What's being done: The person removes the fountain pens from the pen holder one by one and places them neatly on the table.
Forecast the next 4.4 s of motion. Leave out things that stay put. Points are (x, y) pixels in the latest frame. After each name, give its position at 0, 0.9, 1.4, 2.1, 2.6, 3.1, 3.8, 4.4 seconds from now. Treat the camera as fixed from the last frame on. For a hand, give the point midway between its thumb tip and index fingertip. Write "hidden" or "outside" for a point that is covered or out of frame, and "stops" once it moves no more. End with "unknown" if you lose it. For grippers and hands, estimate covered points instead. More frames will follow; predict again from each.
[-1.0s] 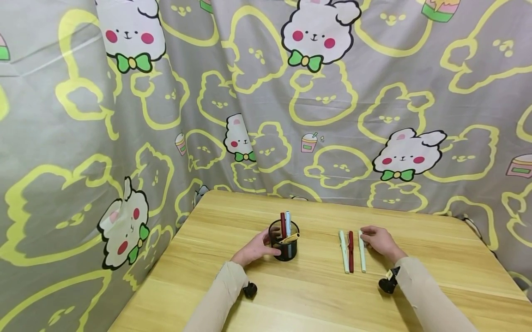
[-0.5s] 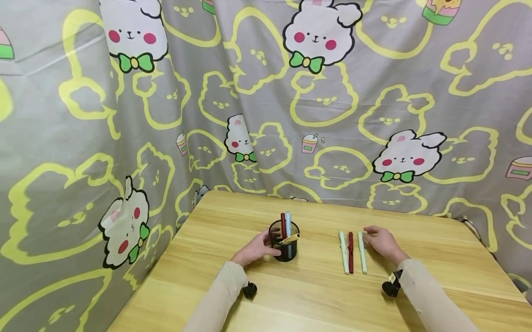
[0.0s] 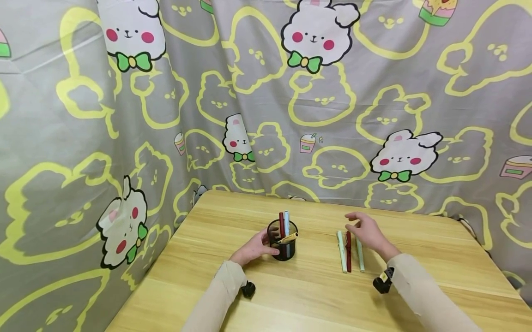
yellow fountain pen: (288, 239) (288, 239) (288, 238) (289, 234) (294, 228) (304, 221) (327, 218) (342, 222)
right hand: (348, 222) (297, 238) (291, 238) (296, 227) (304, 218) (317, 209) (342, 203) (356, 204)

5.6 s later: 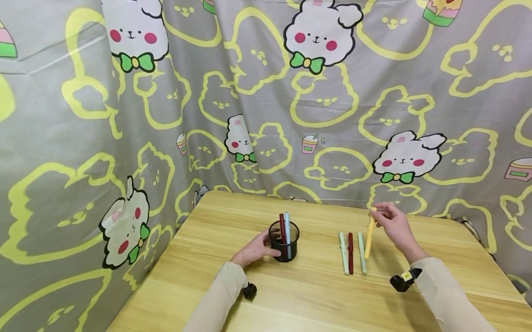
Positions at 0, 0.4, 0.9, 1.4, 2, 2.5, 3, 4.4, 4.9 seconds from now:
yellow fountain pen: (370, 232) (381, 240) (384, 251) (381, 256) stops
right hand: (375, 210) (379, 215) (380, 226) (377, 231) (375, 234) (373, 236) stops

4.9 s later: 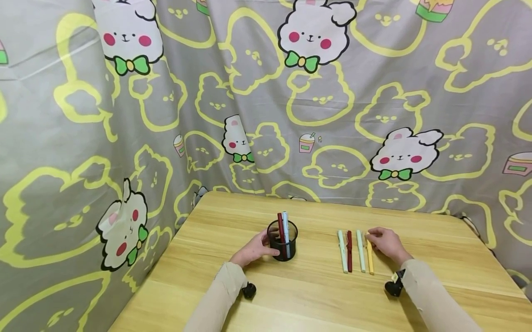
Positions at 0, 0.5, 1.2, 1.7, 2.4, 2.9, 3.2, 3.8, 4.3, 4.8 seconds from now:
light blue fountain pen: (286, 233) (286, 233) (286, 233) (286, 233) (286, 234) (287, 234) (289, 235) (292, 227) (308, 212) (343, 216)
right hand: (369, 236) (370, 233) (316, 218) (290, 215) (286, 214) (286, 214) (288, 216) (297, 209) (319, 193) (352, 195)

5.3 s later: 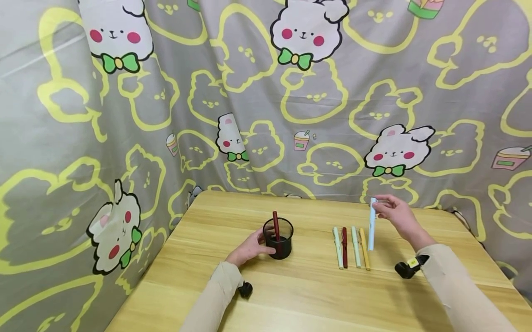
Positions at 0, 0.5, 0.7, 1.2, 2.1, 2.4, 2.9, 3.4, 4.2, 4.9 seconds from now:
light blue fountain pen: (372, 224) (383, 239) (383, 243) (381, 247) (376, 249) stops
right hand: (375, 201) (383, 215) (381, 218) (379, 224) (374, 227) stops

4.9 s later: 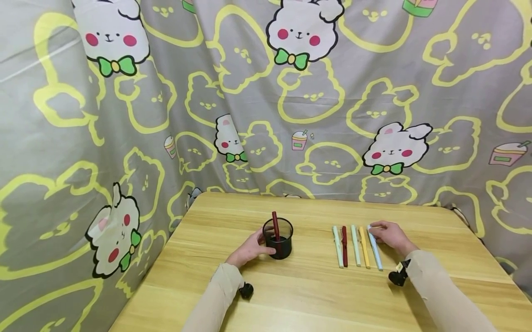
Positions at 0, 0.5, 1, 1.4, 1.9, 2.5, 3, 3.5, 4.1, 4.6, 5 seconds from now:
right hand: (372, 229) (373, 231) (373, 231) (373, 232) (373, 233) (374, 227) (358, 212) (311, 213) (277, 216) stops

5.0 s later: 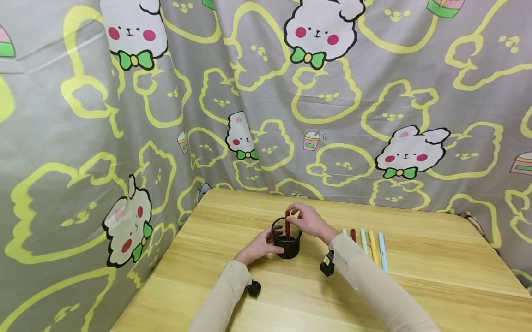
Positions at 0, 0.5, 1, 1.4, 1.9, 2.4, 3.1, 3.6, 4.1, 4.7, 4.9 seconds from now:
dark red fountain pen: (288, 232) (289, 233) (289, 233) (287, 232) (310, 215) (349, 209) (383, 221) (393, 228) (398, 233) stops
right hand: (287, 216) (289, 219) (288, 219) (290, 218) (321, 196) (361, 189) (386, 198) (395, 204) (397, 209) stops

